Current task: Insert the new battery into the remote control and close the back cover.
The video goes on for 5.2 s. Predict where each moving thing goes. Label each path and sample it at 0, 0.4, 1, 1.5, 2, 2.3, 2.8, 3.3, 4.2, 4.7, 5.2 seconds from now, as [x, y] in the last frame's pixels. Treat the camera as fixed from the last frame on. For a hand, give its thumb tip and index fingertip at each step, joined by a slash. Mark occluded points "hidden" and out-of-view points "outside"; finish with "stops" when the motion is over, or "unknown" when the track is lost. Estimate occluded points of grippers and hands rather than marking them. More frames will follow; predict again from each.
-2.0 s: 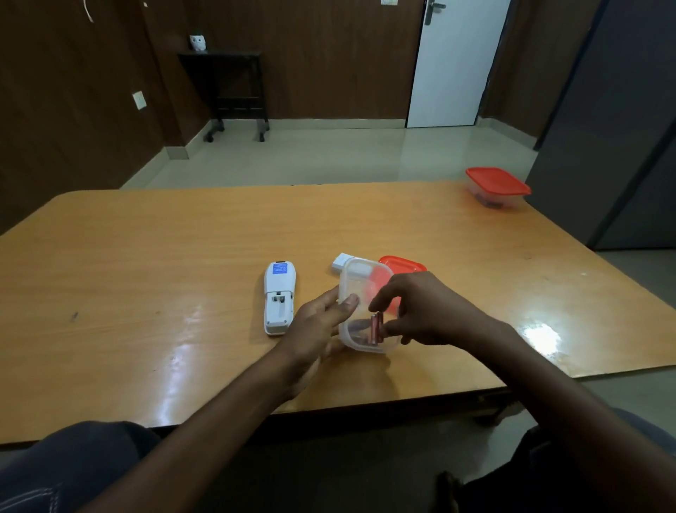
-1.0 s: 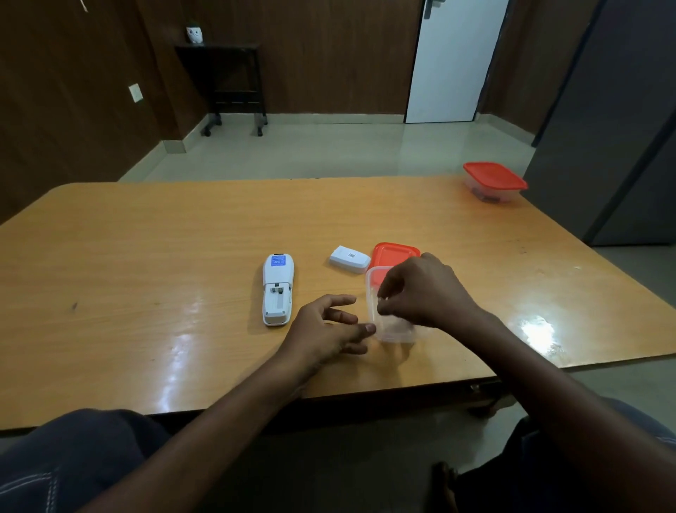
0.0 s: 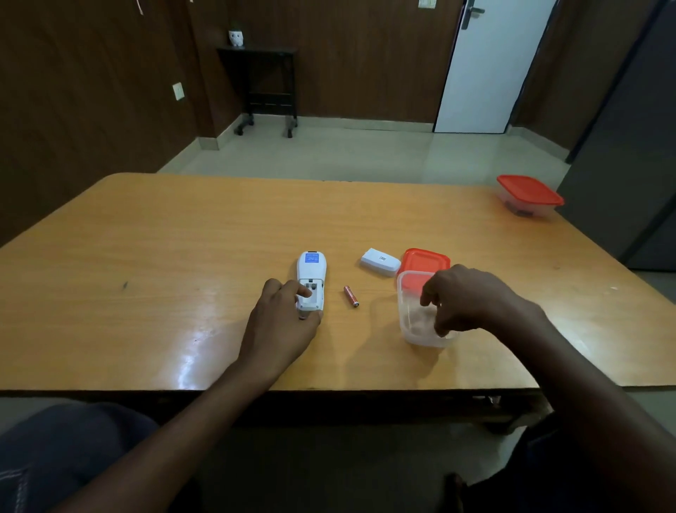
white battery cover: [380, 261] [380, 261] [380, 261] [380, 261] [380, 261] [380, 261] [380, 261] [380, 261] [380, 261] [353, 262] [322, 262]
red battery: [351, 296] [351, 296] hidden hidden hidden [345, 293] [316, 272] [311, 268] [306, 285] [304, 294] [304, 294]
red battery: [428, 296] [418, 285] hidden hidden [312, 294] stops
left hand: [318, 308]/[308, 289] [314, 308]/[304, 285] [317, 303]/[300, 286] [318, 302]/[302, 278] [319, 304]/[300, 280] [317, 306]/[298, 280] [316, 304]/[299, 278] [318, 305]/[302, 280] [315, 307]/[299, 287] [316, 308]/[300, 290] [317, 304]/[297, 285]
right hand: [442, 330]/[421, 303] [405, 307]/[401, 287] [311, 285]/[304, 271] [328, 299]/[312, 304] [321, 291]/[309, 290] [344, 292]/[353, 296] [321, 278]/[319, 264] [309, 271]/[310, 269] [303, 284]/[303, 287] [371, 274]/[373, 259] [317, 267]/[334, 249]

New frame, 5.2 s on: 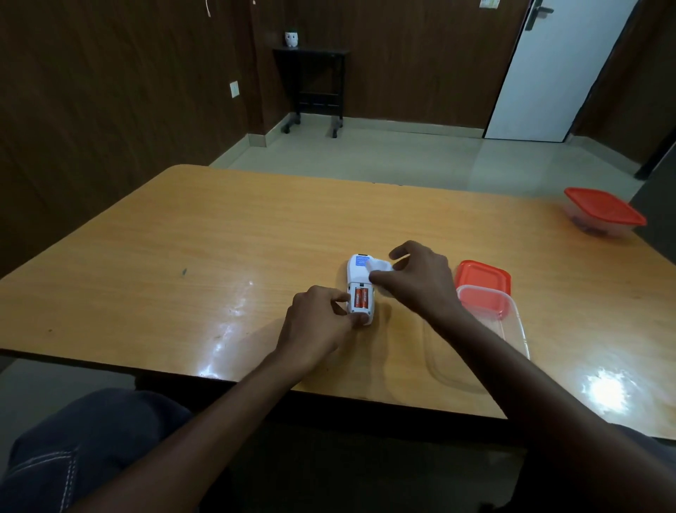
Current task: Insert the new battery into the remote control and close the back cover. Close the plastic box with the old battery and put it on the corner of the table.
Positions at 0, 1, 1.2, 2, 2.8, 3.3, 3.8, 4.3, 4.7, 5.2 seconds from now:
white remote control: [361, 288] [347, 266] [352, 259] [388, 283] [364, 274] [372, 272] [408, 245] [409, 233] [419, 233] [419, 233]
white battery cover: [380, 268] [362, 285] [367, 281] [375, 313] hidden hidden hidden hidden hidden hidden
red plastic lid: [484, 287] [484, 287] [484, 287] [484, 287] [484, 287] [484, 287] [484, 287] [484, 287] [484, 291] [504, 224]
left hand: [372, 311]/[350, 288] [344, 281]/[346, 273] [343, 262]/[352, 259] [378, 287]/[377, 267] [376, 279]/[367, 267] [362, 272]/[365, 267] [364, 296]/[359, 286] [365, 291]/[358, 288] [375, 296]/[364, 293] [404, 290]/[397, 292]
right hand: [373, 272]/[391, 255] [344, 300]/[363, 272] [353, 298]/[366, 270] [368, 344]/[372, 237] [357, 334]/[365, 252] [354, 307]/[374, 265] [396, 263]/[416, 254] [397, 241]/[419, 232] [458, 262]/[492, 269] [470, 210]/[523, 200]

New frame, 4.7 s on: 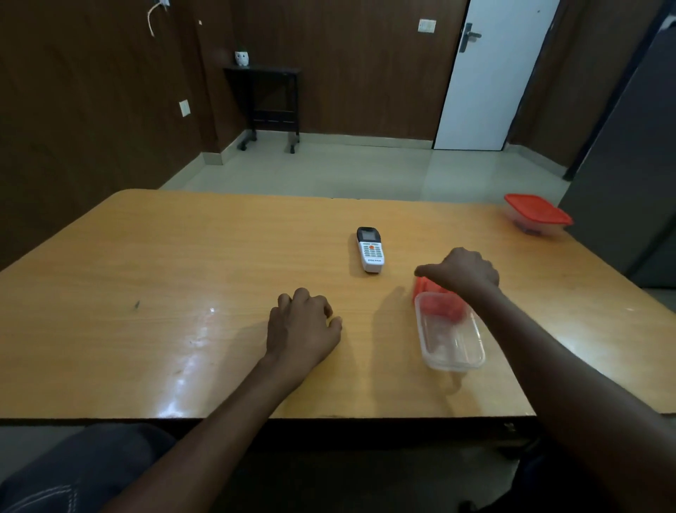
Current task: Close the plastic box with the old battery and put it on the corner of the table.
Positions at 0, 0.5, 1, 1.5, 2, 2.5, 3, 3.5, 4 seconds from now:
clear plastic box: [449, 331] [449, 331] [449, 331] [406, 319] [370, 313] [361, 309] [371, 303] [368, 304] [376, 294]
red plastic lid: [439, 297] [451, 234] [396, 296] [390, 313] [374, 319] [366, 307] [378, 302] [378, 307] [388, 309]
left hand: [339, 312]/[328, 309] [366, 304]/[360, 306] [374, 304]/[363, 294] [363, 312]/[355, 306] [347, 318]/[339, 302] [335, 294]/[330, 290] [348, 301]/[338, 288] [346, 300]/[342, 282] [349, 303]/[350, 283]
right hand: [416, 270]/[447, 275] [421, 222]/[467, 209] [428, 269]/[420, 290] [423, 305]/[419, 288] [396, 299]/[393, 291] [393, 294]/[388, 283] [406, 281]/[401, 285] [405, 280]/[401, 274] [396, 293]/[398, 276]

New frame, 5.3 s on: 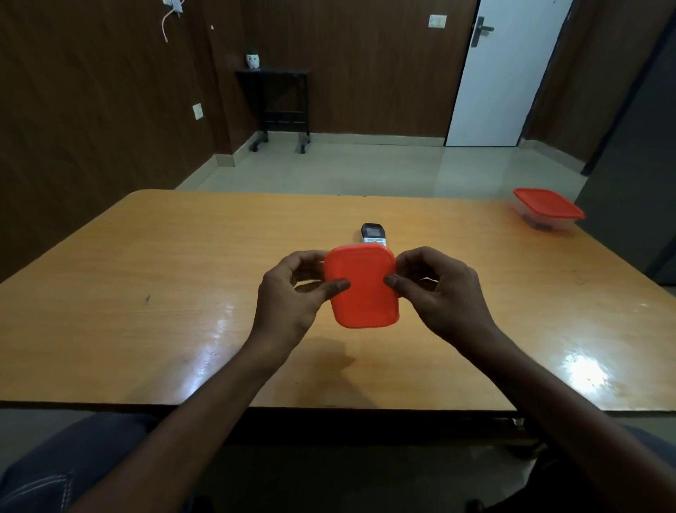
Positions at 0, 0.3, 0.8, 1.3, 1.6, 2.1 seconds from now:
clear plastic box: [362, 285] [363, 287] [358, 288] [316, 303] [169, 297] outside
red plastic lid: [362, 287] [361, 294] [357, 290] [315, 299] [169, 292] outside
left hand: [345, 283]/[329, 255] [348, 288]/[334, 271] [327, 288]/[326, 272] [288, 304]/[285, 295] [137, 295]/[138, 290] outside
right hand: [388, 281]/[393, 269] [382, 281]/[390, 253] [389, 277]/[389, 262] [345, 292]/[352, 279] [200, 286]/[211, 280] outside/[1, 318]

